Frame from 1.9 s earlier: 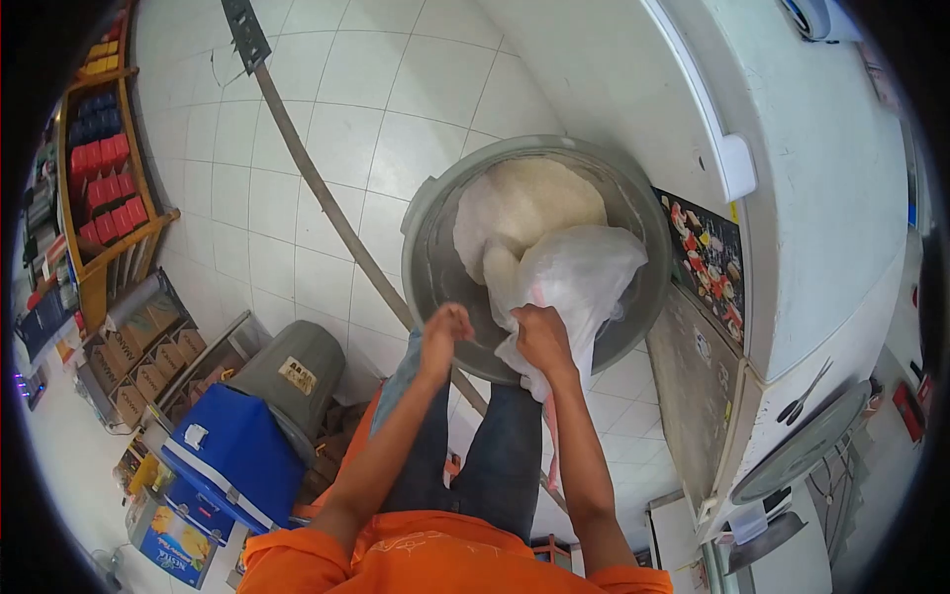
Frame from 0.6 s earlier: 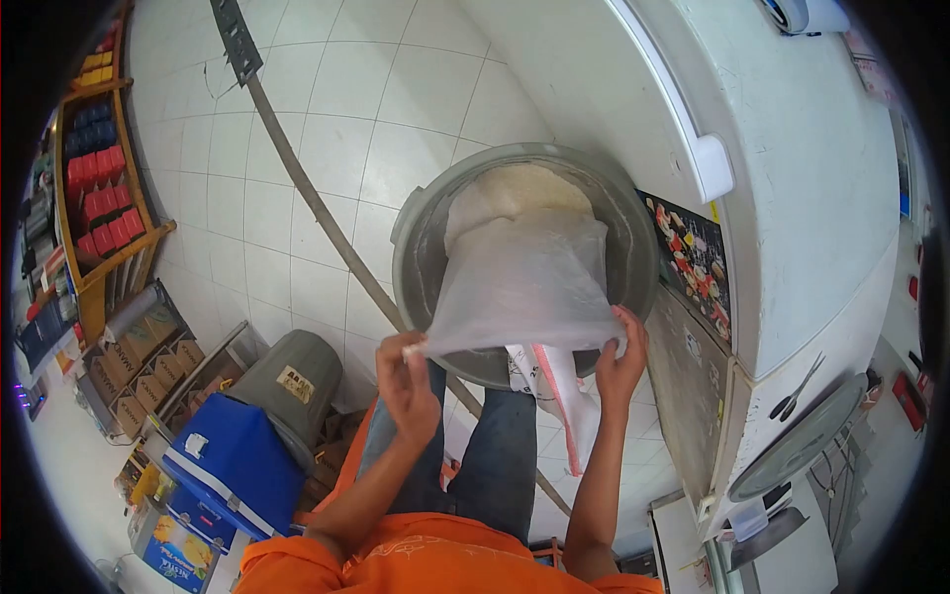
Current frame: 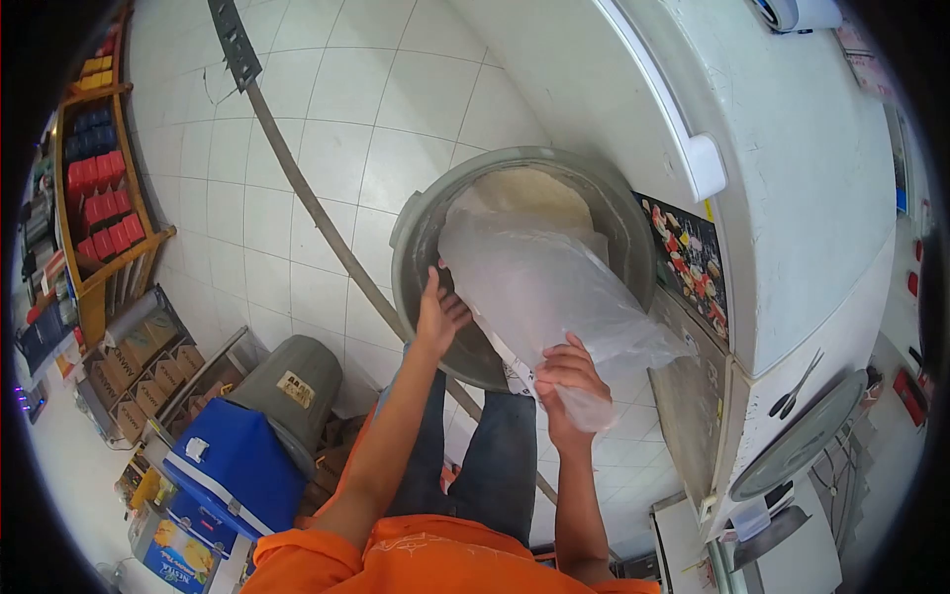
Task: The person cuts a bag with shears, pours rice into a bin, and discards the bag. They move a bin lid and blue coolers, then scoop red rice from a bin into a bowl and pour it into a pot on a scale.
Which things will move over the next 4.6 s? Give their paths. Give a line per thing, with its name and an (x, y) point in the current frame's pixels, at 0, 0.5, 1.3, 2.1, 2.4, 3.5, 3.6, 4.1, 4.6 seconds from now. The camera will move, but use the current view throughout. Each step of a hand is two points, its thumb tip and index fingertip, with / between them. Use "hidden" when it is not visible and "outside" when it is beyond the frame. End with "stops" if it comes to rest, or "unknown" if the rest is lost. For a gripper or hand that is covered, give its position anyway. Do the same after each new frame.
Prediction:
white rice sack with clear plastic liner: (546, 297) (547, 311) (537, 330) (523, 334) (535, 337) (489, 320) (490, 327) (561, 335) (520, 331)
left hand: (434, 272)/(450, 284) (446, 263)/(442, 262) (480, 360)/(457, 339) (496, 377)/(448, 330) (498, 377)/(481, 312) (501, 355)/(501, 319) (503, 360)/(500, 314) (532, 408)/(529, 310) (485, 341)/(487, 318)
right hand: (530, 380)/(541, 372) (617, 376)/(620, 370) (506, 421)/(507, 410) (565, 409)/(568, 373) (574, 413)/(568, 375) (492, 365)/(526, 318) (504, 355)/(528, 322) (560, 327)/(555, 311) (527, 329)/(538, 319)

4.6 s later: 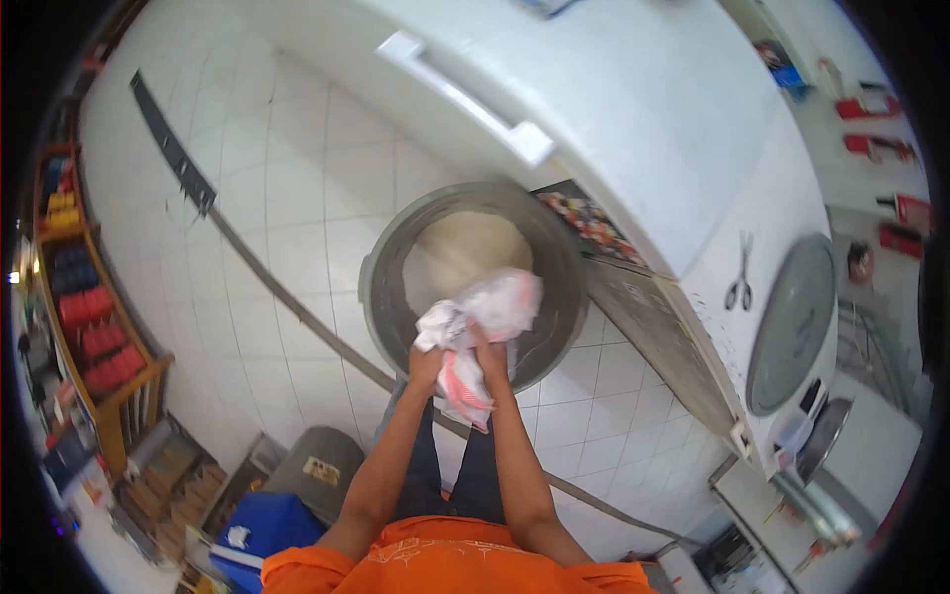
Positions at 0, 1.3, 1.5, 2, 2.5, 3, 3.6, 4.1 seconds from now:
white rice sack with clear plastic liner: (475, 330) (466, 377) (468, 395) (444, 517) (431, 535) (434, 527) (437, 535) (411, 555)
round gray bin lid: (793, 324) (793, 324) (793, 324) (793, 324) (793, 324) (789, 333) (757, 364) (543, 398)
translucent plastic measuring cup: (793, 431) (793, 431) (793, 431) (778, 481) outside outside outside hidden
left hand: (449, 345)/(446, 329) (442, 397)/(442, 372) (453, 419)/(446, 390) (443, 531)/(436, 516) (436, 546)/(431, 538) (430, 541)/(432, 531) (439, 547)/(443, 530) (421, 560)/(426, 542)
right hand: (477, 323)/(488, 317) (791, 435)/(809, 441) (790, 441)/(806, 448) (774, 476)/(790, 470) (724, 477)/(726, 447) (757, 413)/(748, 423) (733, 466)/(735, 458) (639, 454)/(645, 435)

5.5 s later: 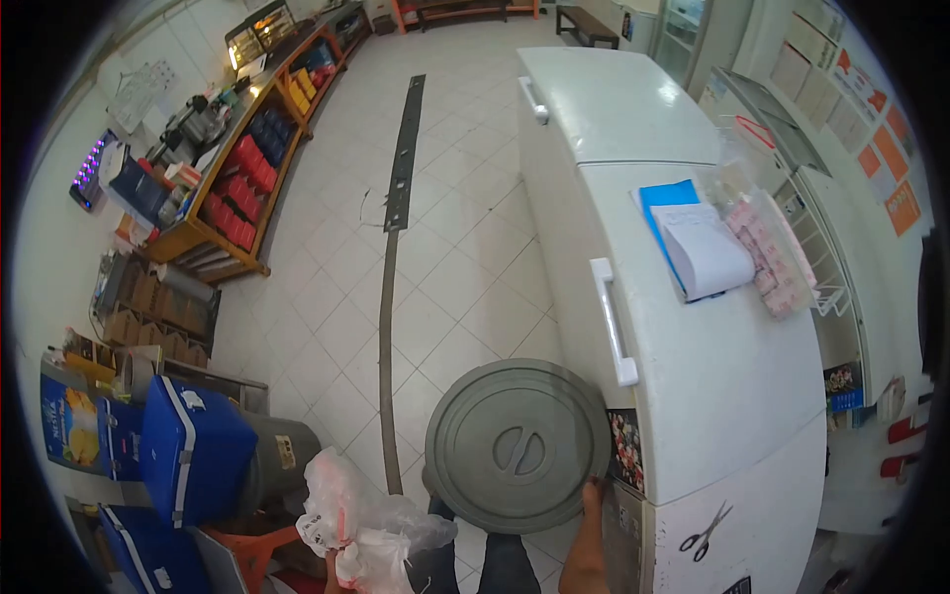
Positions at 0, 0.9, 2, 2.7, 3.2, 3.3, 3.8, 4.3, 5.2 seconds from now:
white rice sack with clear plastic liner: (361, 527) (344, 534) (344, 553) (342, 493) (305, 459) (306, 459) (296, 431) (246, 449) outside
large gray rice bin: hidden (475, 396) (286, 358) (280, 349) (292, 353) (289, 353) (258, 351) (215, 378) hidden
round gray bin lid: (518, 445) (522, 449) (276, 355) (270, 346) (281, 351) (278, 352) (249, 348) (185, 352) hidden
left hand: (344, 541)/(351, 536) (319, 545)/(329, 546) (334, 574)/(339, 568) (338, 505)/(345, 508) (302, 459)/(305, 466) (305, 454)/(307, 462) (294, 438)/(299, 447) (263, 452)/(265, 469) outside
right hand: (594, 475)/(602, 480) (581, 461)/(589, 467) (287, 414)/(291, 423) (301, 306)/(314, 306) (306, 307)/(306, 322) (301, 309)/(302, 324) (277, 305)/(282, 319) (207, 360)/(212, 367) outside

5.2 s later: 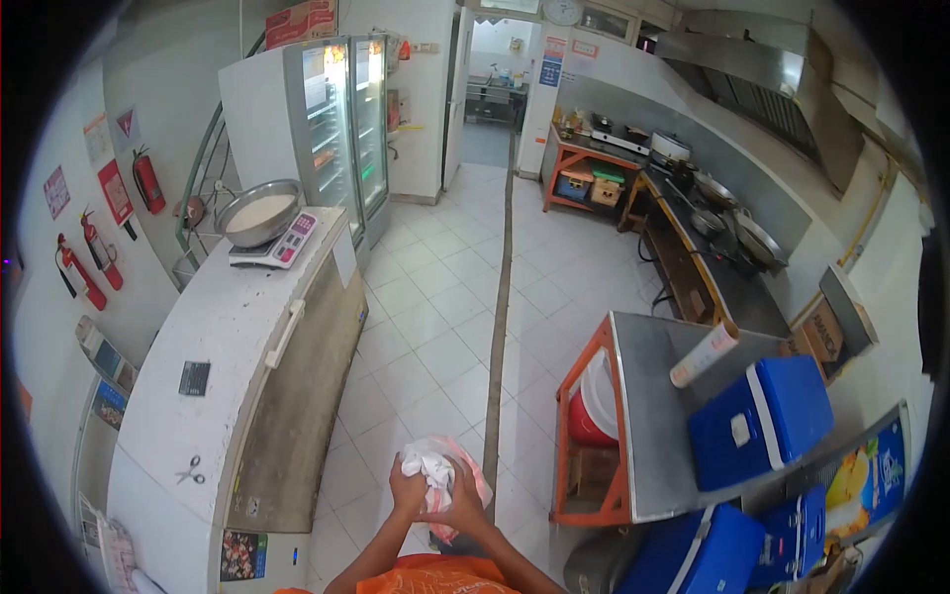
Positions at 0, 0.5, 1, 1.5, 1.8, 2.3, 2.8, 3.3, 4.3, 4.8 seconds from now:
white rice sack with clear plastic liner: (438, 478) (442, 321) (545, 222) (534, 168) (538, 178) (543, 175) (530, 128) (524, 127) (460, 90) (408, 63)
left hand: (423, 465)/(415, 450) (445, 300)/(441, 294) (508, 179)/(510, 181) (448, 227)/(443, 233) (459, 194)/(456, 200) (476, 134)/(476, 135) (478, 144)/(478, 147) (472, 110)/(470, 112) (469, 114)/(468, 116) (475, 106)/(476, 107)
right hand: (420, 513)/(448, 459) (456, 314)/(457, 290) (545, 212)/(557, 209) (539, 163)/(546, 159) (539, 172)/(546, 170) (540, 165)/(549, 168) (530, 124)/(534, 123) (521, 124)/(527, 124) (461, 86)/(463, 85) (417, 61)/(417, 58)

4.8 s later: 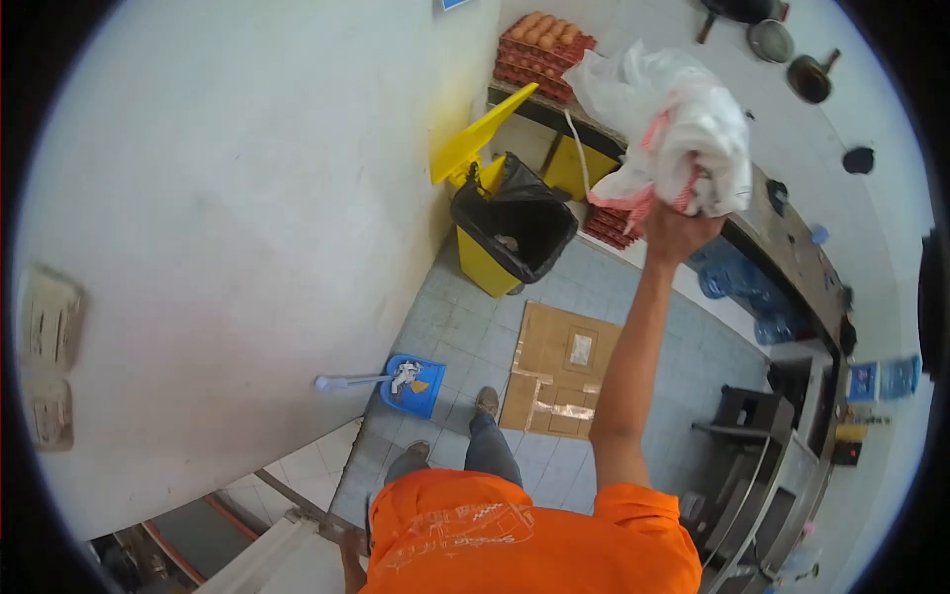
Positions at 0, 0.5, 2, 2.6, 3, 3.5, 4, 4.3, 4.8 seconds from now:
white rice sack with clear plastic liner: (671, 131) (515, 225) hidden hidden hidden hidden hidden hidden hidden
left hand: (363, 530)/(359, 529) (391, 554)/(394, 553) (510, 557)/(520, 546) outside outside outside outside outside outside
right hand: (664, 172)/(709, 170) (496, 344)/(501, 334) (307, 514)/(308, 511) outside outside outside outside outside outside

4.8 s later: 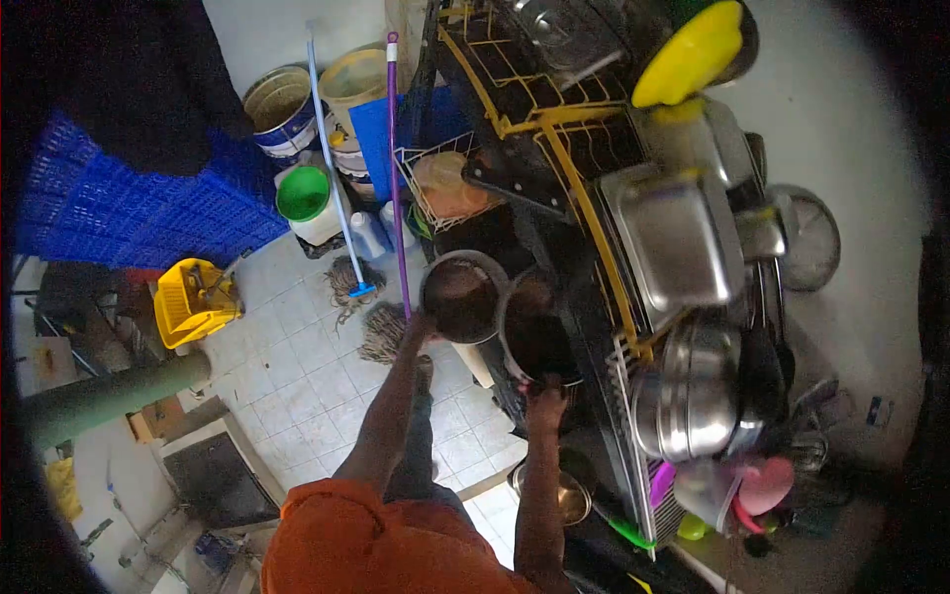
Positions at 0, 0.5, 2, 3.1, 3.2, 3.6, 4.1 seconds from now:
small light gray metal pot: (463, 297) (366, 451) hidden (767, 372) (775, 363) (788, 343) (802, 288)
large dark rice cooker pot: (542, 327) (477, 506) (663, 555) (782, 415) (787, 404) (817, 356) (822, 330)
left hand: (437, 315)/(437, 313) (346, 469)/(348, 463) (619, 526)/(608, 524) (766, 375)/(758, 377) (774, 367)/(767, 369) (789, 345)/(782, 347) (803, 289)/(798, 291)
right hand: (544, 378)/(545, 374) (496, 570)/(488, 570) (664, 581)/(660, 582) (792, 432)/(790, 432) (797, 419)/(795, 420) (825, 370)/(823, 371) (832, 339)/(831, 338)

